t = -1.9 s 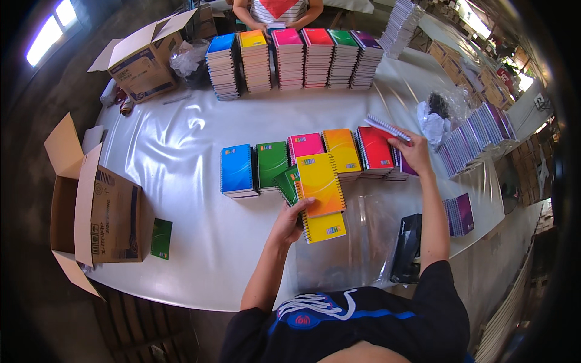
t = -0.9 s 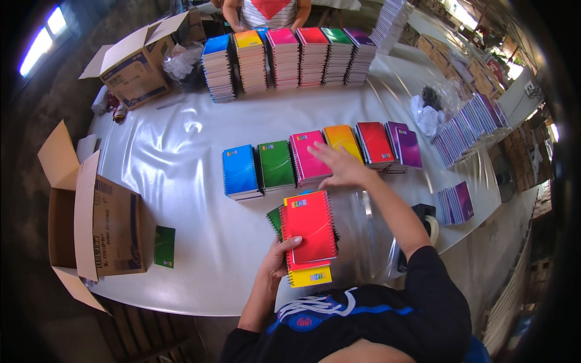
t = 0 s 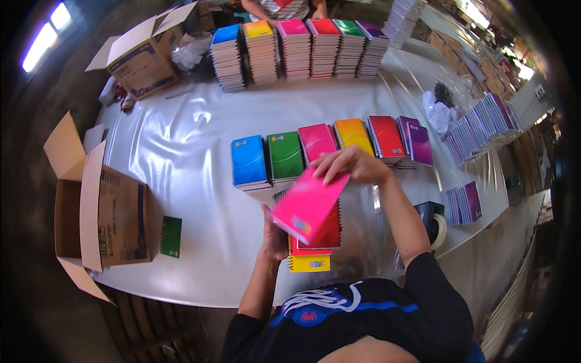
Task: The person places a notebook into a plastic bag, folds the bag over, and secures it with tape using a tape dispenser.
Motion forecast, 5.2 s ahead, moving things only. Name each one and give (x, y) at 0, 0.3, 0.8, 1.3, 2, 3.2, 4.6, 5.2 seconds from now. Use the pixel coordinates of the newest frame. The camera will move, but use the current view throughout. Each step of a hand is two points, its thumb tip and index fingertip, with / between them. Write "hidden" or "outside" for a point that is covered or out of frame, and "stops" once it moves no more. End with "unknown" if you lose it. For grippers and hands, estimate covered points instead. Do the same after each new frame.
bundle of spiral notebooks: (311, 241) (321, 224) (325, 215) (328, 254) (335, 245) (378, 237) stops
red spiral notebook: (325, 231) (344, 219) hidden hidden hidden hidden hidden hidden
pink spiral notebook: (310, 201) (322, 216) (327, 207) (325, 260) hidden hidden hidden hidden
purple spiral notebook: (419, 144) (422, 136) (374, 185) (349, 247) hidden hidden hidden hidden
left hand: (259, 205)/(300, 199) (303, 224)/(318, 215) (314, 215)/(322, 202) (298, 228)/(288, 206) (348, 261)/(316, 225) (338, 245)/(323, 224) (314, 236)/(321, 218) (335, 240)/(333, 222)
right hand: (336, 183)/(323, 181) (393, 148)/(391, 116) (359, 220)/(351, 202) (339, 262)/(344, 239) (332, 260)/(342, 228) (374, 243)/(376, 228) stops

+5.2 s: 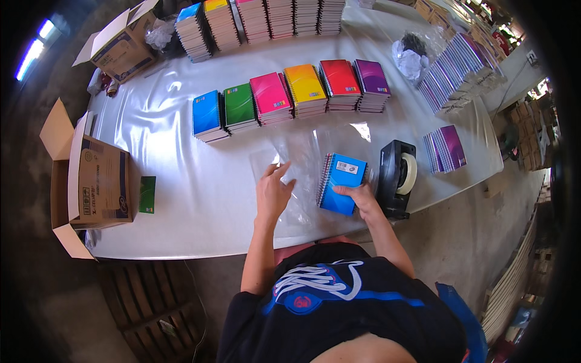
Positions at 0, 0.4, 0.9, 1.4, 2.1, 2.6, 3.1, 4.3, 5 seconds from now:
bundle of spiral notebooks: (342, 183) (341, 182) (342, 181) (338, 172) (315, 175) stops
left hand: (293, 183)/(290, 164) (279, 181)/(266, 164) (291, 182)/(286, 179) (287, 186)/(268, 167) (294, 202)/(279, 162) (320, 203)/(301, 151) (324, 191)/(293, 147) (308, 195)/(310, 167) (317, 199)/(320, 159)
right hand: (334, 189)/(339, 174) (334, 188)/(339, 173) (335, 187)/(339, 172) (332, 180)/(332, 162) (310, 182)/(311, 170) (313, 179)/(317, 171) (308, 170)/(333, 142) (346, 187)/(362, 166) (342, 176)/(344, 171)

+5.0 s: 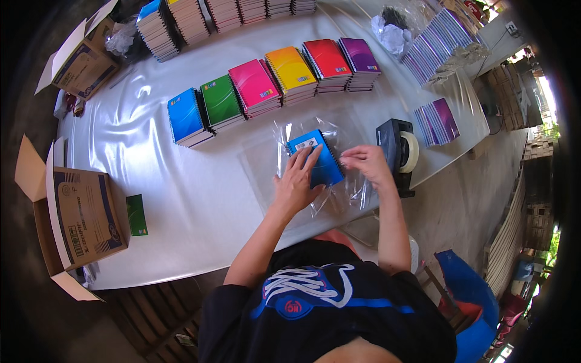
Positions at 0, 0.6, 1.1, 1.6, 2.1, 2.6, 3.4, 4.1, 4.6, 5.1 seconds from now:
left hand: (320, 189)/(318, 147) (316, 176)/(333, 137) (316, 184)/(324, 131) (319, 183)/(327, 138) (318, 184)/(320, 142) (321, 180)/(325, 143) (327, 186)/(302, 145) (342, 180)/(307, 140) (315, 168)/(308, 143) (315, 167)/(302, 134)
right hand: (342, 161)/(342, 156) (335, 152)/(332, 144) (340, 157)/(342, 137) (329, 151)/(335, 151) (350, 149)/(357, 133) (333, 133)/(317, 119) (333, 152)/(327, 151) (322, 160)/(299, 142) (331, 162)/(319, 122) (409, 183)/(403, 189)

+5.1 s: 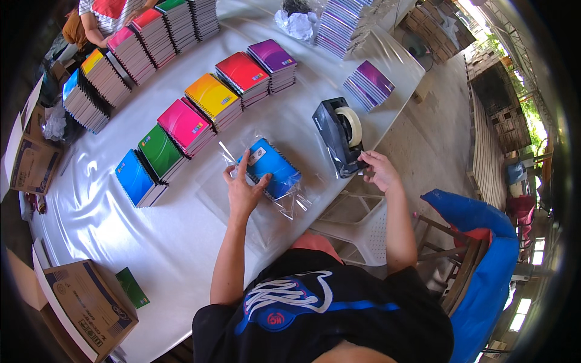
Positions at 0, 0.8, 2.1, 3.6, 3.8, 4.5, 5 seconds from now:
bundle of spiral notebooks: (271, 170) (272, 170) (273, 185) stops
clear plastic bag: (269, 172) (270, 175) (276, 188) (274, 188) (271, 187) (274, 188) (276, 184)
left hand: (269, 177)/(245, 152) (271, 176)/(249, 151) (297, 206)/(244, 178) (282, 220)/(278, 186) (261, 187)/(250, 160) (282, 218)/(280, 188) (277, 231)/(280, 193)
right hand: (363, 153)/(361, 160) (261, 170)/(247, 127) (312, 176)/(298, 160) (309, 191)/(280, 191) (307, 191)/(278, 194) (314, 198)/(286, 196) (366, 151)/(364, 158)

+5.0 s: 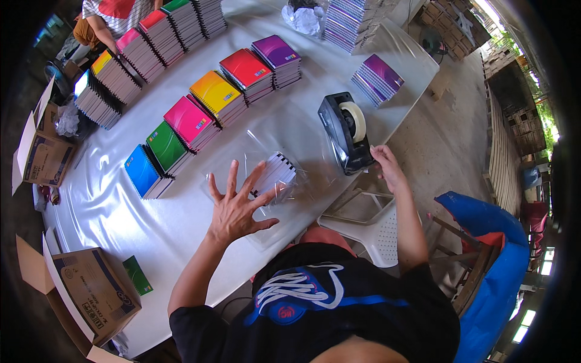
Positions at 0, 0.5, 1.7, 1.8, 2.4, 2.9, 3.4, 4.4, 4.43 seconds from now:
left hand: (277, 226)/(280, 188) (265, 224)/(283, 194) (268, 183)/(256, 169) (277, 192)/(259, 174) (270, 174)/(260, 172) (259, 179)/(252, 168) (275, 200)/(277, 184) stops
right hand: (373, 148)/(371, 155) (376, 166)/(374, 164) (291, 187)/(285, 178) (289, 188)/(284, 182) (282, 186)/(267, 144) (270, 173)/(267, 167) (344, 156)/(340, 150) (374, 169)/(370, 165) (364, 167)/(359, 163)

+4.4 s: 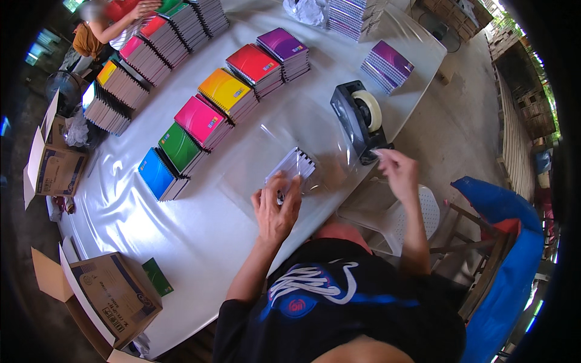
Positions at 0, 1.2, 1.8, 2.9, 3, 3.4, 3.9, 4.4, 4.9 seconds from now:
left hand: (292, 193)/(297, 177) (284, 201)/(256, 162) (314, 204)/(303, 192) (299, 220)/(277, 194) (299, 220)/(279, 192) (289, 212)/(293, 176) (280, 215)/(291, 176) (285, 215)/(305, 173) (283, 219)/(309, 174)
right hand: (381, 156)/(375, 152) (322, 176)/(298, 151) (312, 181)/(311, 174) (326, 188)/(309, 159) (324, 194)/(301, 176) (328, 182)/(301, 170) (281, 125)/(273, 117) (380, 138)/(377, 144) (387, 154)/(382, 143)

